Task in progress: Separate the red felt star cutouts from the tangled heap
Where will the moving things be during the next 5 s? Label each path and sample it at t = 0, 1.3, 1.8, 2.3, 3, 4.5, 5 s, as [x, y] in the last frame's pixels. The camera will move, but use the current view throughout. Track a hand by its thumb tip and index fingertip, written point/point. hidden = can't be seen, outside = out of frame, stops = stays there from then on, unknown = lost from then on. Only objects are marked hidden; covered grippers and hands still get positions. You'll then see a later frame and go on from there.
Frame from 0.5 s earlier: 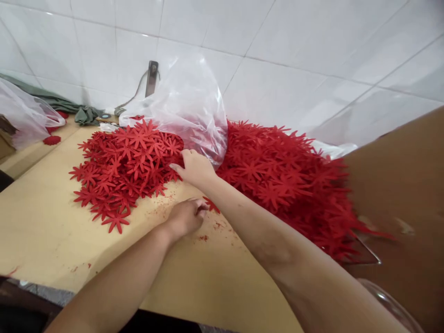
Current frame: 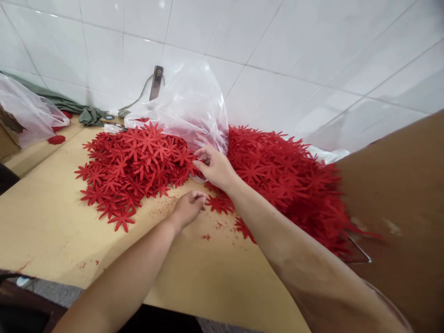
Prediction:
red felt star cutout stack: [190, 163] hidden [243, 246] hidden hidden [214, 222] [217, 218]
left hand: [203, 197]/[207, 199] [230, 210]/[252, 205] [206, 203]/[237, 212] [217, 208]/[235, 202] [203, 205]/[241, 200] [196, 196]/[207, 214] unknown
right hand: [194, 163]/[194, 157] [234, 218]/[222, 200] [253, 226]/[259, 205] [234, 224]/[223, 203] [227, 219]/[213, 197] [208, 206]/[210, 190] [209, 208]/[200, 190]

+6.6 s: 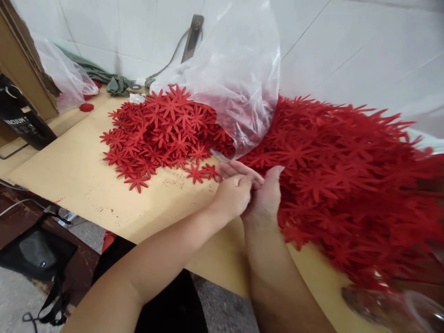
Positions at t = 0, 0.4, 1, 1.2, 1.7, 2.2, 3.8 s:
red felt star cutout stack: [223, 171] [204, 152] [196, 154] [198, 155] [208, 166] [220, 179] hidden
small red felt star cutout: [210, 172] [210, 172] [210, 168] [216, 168] [235, 168] hidden hidden
left hand: [253, 176]/[264, 185] [201, 143]/[213, 147] [184, 143]/[195, 143] [188, 144]/[199, 144] [217, 149]/[223, 157] [228, 155]/[234, 152] [211, 147]/[245, 156]
right hand: [279, 164]/[232, 166] [219, 162]/[218, 161] [203, 170]/[210, 160] [208, 170]/[217, 160] [240, 159]/[257, 149] [231, 159]/[244, 146] [219, 163]/[214, 148]

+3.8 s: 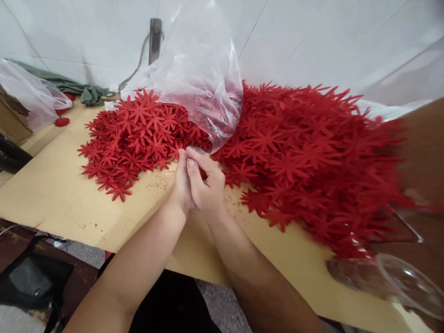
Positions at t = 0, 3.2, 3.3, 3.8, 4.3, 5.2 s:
left hand: [183, 150]/[216, 153] [200, 153]/[222, 142] [204, 149]/[233, 144] [206, 149]/[222, 138] [197, 147]/[226, 139] [193, 153]/[209, 143]
right hand: [191, 164]/[184, 150] [207, 155]/[194, 140] [226, 142]/[208, 130] [209, 134]/[198, 124] [211, 144]/[197, 126] [194, 154]/[185, 138]

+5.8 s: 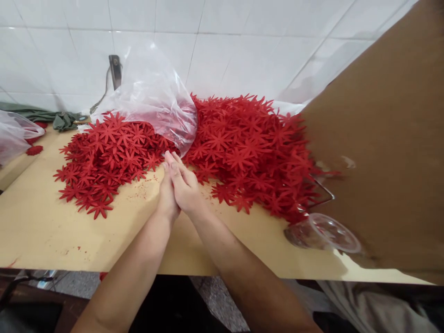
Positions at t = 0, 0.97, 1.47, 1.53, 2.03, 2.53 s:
right hand: [171, 163]/[162, 151] [157, 165]/[153, 154] [156, 166]/[155, 150] [165, 155]/[160, 146] [154, 163]/[151, 142] [177, 160]/[170, 144]

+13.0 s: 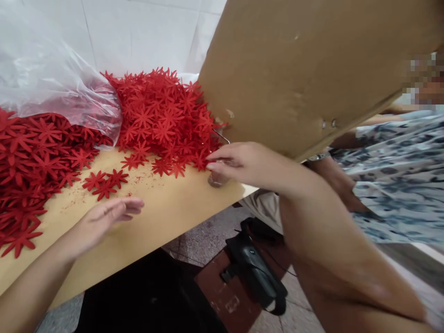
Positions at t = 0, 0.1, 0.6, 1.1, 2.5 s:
red felt star cutout: [94, 181] [94, 181] [94, 181] hidden [101, 167]
left hand: [123, 201]/[140, 202] [115, 184]/[138, 187] [41, 171]/[77, 161] [76, 167]/[87, 166] [104, 171]/[102, 171]
right hand: [203, 169]/[200, 169] [179, 179]/[172, 171] [59, 271]/[52, 237] unknown

